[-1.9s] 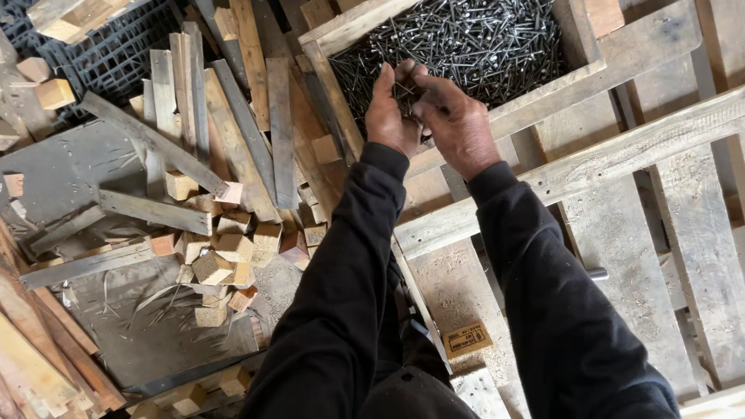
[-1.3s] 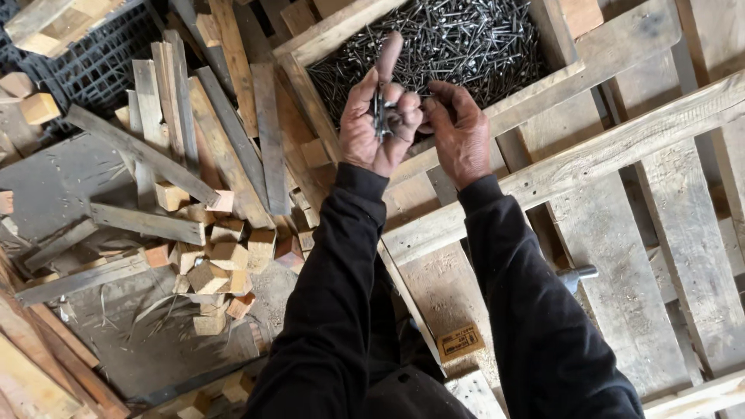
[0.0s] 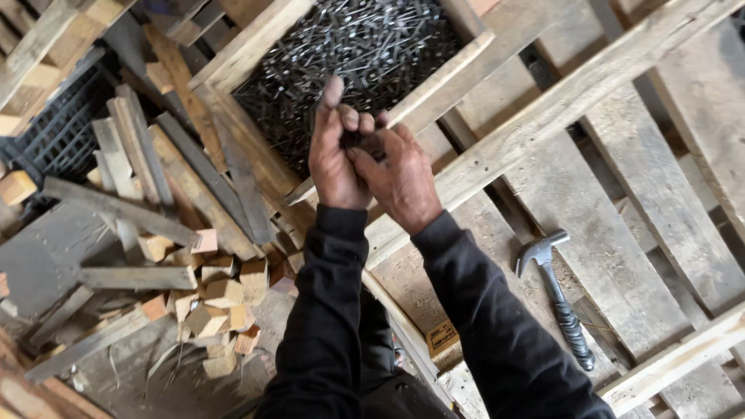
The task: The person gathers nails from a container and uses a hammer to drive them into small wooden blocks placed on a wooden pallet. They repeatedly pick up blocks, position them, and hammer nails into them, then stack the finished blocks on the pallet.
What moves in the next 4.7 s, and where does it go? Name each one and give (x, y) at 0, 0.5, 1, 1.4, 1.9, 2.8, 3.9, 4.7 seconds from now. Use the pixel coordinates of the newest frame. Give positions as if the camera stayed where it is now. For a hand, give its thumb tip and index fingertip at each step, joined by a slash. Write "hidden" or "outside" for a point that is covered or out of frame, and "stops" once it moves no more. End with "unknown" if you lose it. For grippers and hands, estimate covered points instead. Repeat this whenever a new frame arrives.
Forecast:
claw hammer with black grip: (556, 297) (556, 297) (556, 297) (556, 297) (540, 287) outside outside outside
handful of nails: (356, 139) (464, 218) (512, 404) (539, 371) (551, 417) outside outside outside
left hand: (328, 114)/(335, 82) (437, 188)/(468, 195) (533, 377)/(533, 385) (545, 365)/(543, 366) (509, 416)/(505, 400) outside outside outside
right hand: (355, 155)/(367, 149) (465, 246)/(470, 238) (553, 415)/(554, 409) (544, 385)/(547, 375) (538, 327)/(554, 320) outside outside outside

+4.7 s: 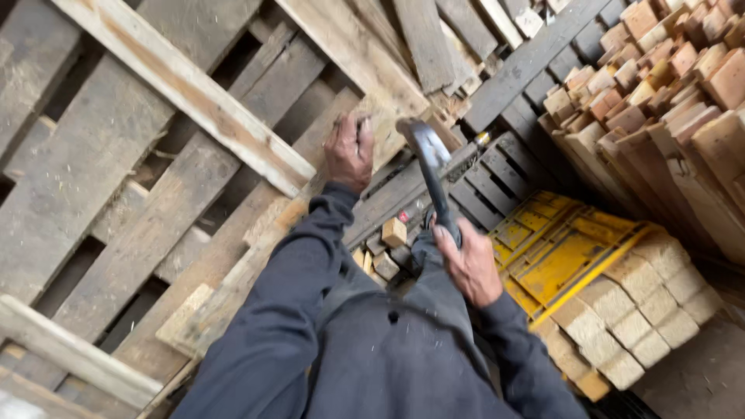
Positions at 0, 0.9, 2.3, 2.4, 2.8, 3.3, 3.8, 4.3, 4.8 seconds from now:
claw hammer with black grip: (438, 192) (436, 216) (440, 163) (435, 112) (325, 49) (289, 84) (286, 90) (351, 50) (510, 196)
handful of nails: (355, 125) hidden hidden hidden hidden hidden hidden hidden (339, 145)
chipboard block: (350, 108) (350, 108) (350, 108) (350, 108) (350, 108) (342, 130) (340, 130) (355, 108) (355, 108)
left hand: (365, 122)/(366, 114) (374, 135)/(377, 123) (362, 166)/(323, 136) (376, 185)/(328, 140) (378, 174)/(329, 135) (379, 177)/(331, 137) (374, 178)/(332, 140) (379, 174)/(334, 130) (345, 141)/(339, 134)
right hand: (437, 232)/(439, 232) (426, 258)/(423, 267) (420, 210)/(429, 207) (409, 164)/(423, 161) (353, 104)/(359, 81) (349, 116)/(342, 94) (349, 115)/(346, 98) (376, 101)/(386, 78) (480, 253)/(475, 245)

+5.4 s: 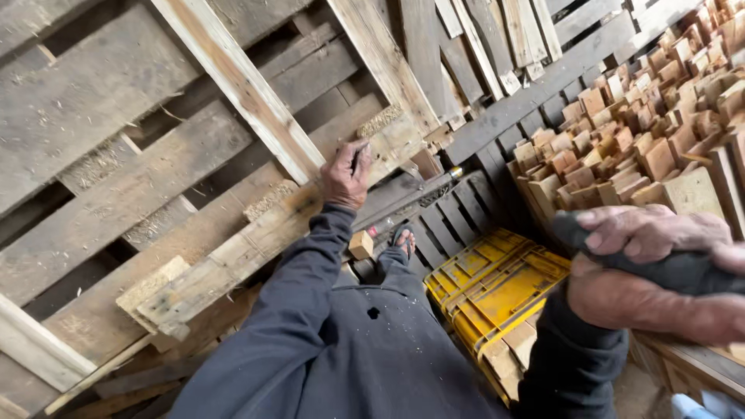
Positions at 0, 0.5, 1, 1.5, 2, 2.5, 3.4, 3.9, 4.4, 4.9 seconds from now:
claw hammer with black grip: (693, 270) (711, 273) (458, 195) (432, 204) (428, 207) (436, 214) (657, 256) (672, 248) (642, 247) (422, 192)
handful of nails: (356, 157) (358, 148) (349, 160) (365, 187) (381, 223) (367, 123) (338, 114) (335, 122) (330, 117) (299, 144)
left hand: (364, 151)/(362, 145) (362, 154)/(365, 141) (351, 132)/(364, 140) (362, 163)/(377, 156) (381, 199)/(390, 213) (386, 123)/(383, 125) (345, 105)/(343, 99) (342, 113)/(339, 115) (338, 107)/(337, 114) (313, 132)/(318, 137)
right hand: (664, 277)/(638, 254) (714, 293)/(677, 260) (443, 231)/(444, 231) (428, 246)/(423, 235) (424, 244)/(423, 252) (426, 247)/(425, 252) (589, 269)/(563, 221) (665, 231)/(617, 217) (579, 215)/(551, 211) (419, 238)/(422, 243)

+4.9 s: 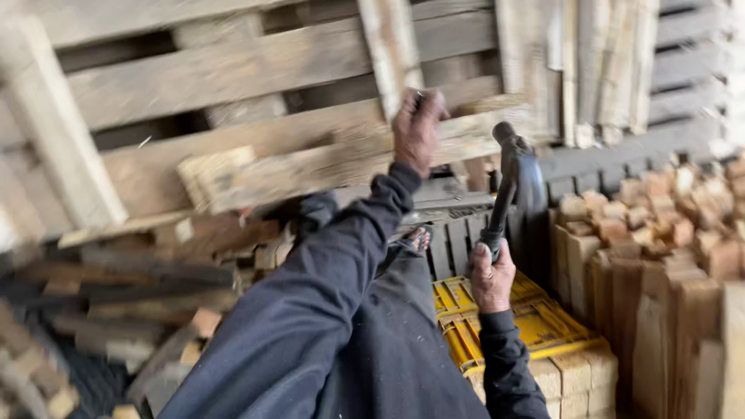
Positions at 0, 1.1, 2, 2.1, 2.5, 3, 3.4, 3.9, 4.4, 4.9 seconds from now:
claw hammer with black grip: (504, 198) (405, 81) (411, 82) (411, 82) (411, 82) (411, 82) (403, 78) (370, 170) (447, 223) (437, 198)
handful of nails: (418, 100) hidden hidden hidden hidden hidden (318, 162) (356, 279) (348, 217) (338, 146)
pale plank with rust stain: (367, 161) (375, 151) (380, 159) (381, 158) (384, 160) (382, 165) (375, 156) stops
left hand: (439, 93)/(438, 101) (346, 120)/(340, 129) (349, 191)/(336, 136) (348, 192)/(335, 137) (346, 194)/(337, 139) (354, 198)/(346, 140) (326, 163)/(326, 161) (359, 256)/(360, 261) (382, 229)/(392, 226) (361, 143)/(360, 144)
right hand: (481, 240)/(478, 247) (429, 126)/(444, 108) (366, 175)/(361, 132) (368, 177)/(360, 138) (374, 178)/(366, 142) (392, 219)/(400, 185) (432, 115)/(443, 78) (411, 231)/(422, 201) (442, 270)/(440, 262) (433, 246)/(435, 249)

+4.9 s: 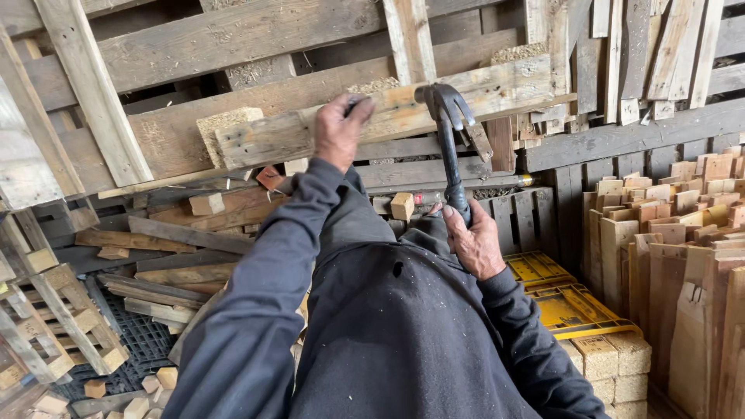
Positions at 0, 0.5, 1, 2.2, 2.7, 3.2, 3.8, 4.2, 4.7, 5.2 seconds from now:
claw hammer with black grip: (451, 161) (450, 174) (448, 175) (436, 160) (444, 174) (453, 169) (444, 146) (441, 155) (412, 100) (417, 102)
handful of nails: (350, 106) (380, 103) (345, 98) (356, 82) (360, 80) (361, 75) (362, 103) (347, 97) stops
left hand: (373, 102)/(373, 105) (396, 101)/(395, 99) (367, 101)/(365, 97) (361, 76)/(372, 80) (363, 74)/(370, 79) (365, 69)/(371, 71) (383, 99)/(370, 97) (359, 95)/(352, 101) (358, 94)/(352, 100) (364, 90)/(358, 99)
right hand: (446, 211)/(448, 216) (438, 220)/(445, 228) (439, 211)/(443, 217) (452, 197)/(449, 211) (470, 206)/(467, 217) (473, 200)/(472, 210) (446, 190)/(449, 199) (439, 195)/(443, 205) (421, 116)/(433, 145) (426, 129)/(436, 150)

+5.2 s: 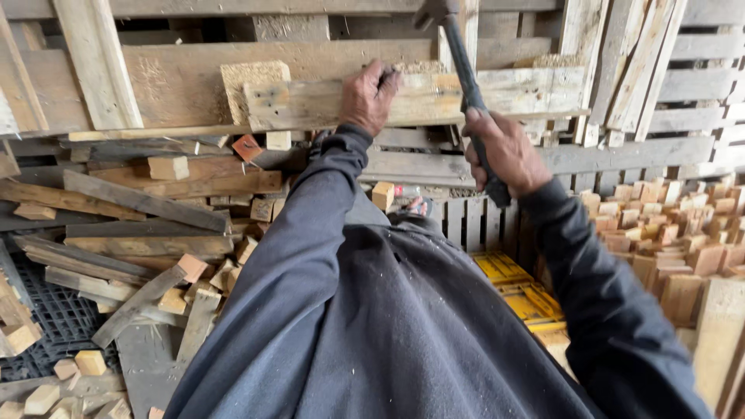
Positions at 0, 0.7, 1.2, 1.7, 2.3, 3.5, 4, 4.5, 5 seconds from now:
claw hammer with black grip: (470, 91) (477, 157) (514, 151) (505, 161) (468, 153) (325, 45) (331, 33) (330, 30) (333, 11)
handful of nails: (385, 77) (387, 93) (350, 58) (356, 54) hidden hidden hidden hidden (266, 92)
pale plank with rust stain: (417, 99) (417, 99) (417, 99) (417, 99) (417, 99) (422, 93) (405, 89) (401, 85) (378, 75)
left hand: (402, 70)/(392, 78) (413, 105)/(408, 97) (363, 55)/(368, 61) (364, 48)/(362, 50) (371, 48)/(366, 56) (273, 142)/(237, 73) (304, 136)/(277, 62) (276, 115)/(265, 87) (275, 86)/(269, 89)
right hand: (476, 118)/(473, 141) (460, 200)/(457, 200) (484, 194)/(481, 193) (492, 180)/(486, 180) (475, 193)/(474, 198) (359, 85)/(380, 63) (360, 81)/(381, 64) (358, 77)/(379, 58) (359, 52)/(373, 53)

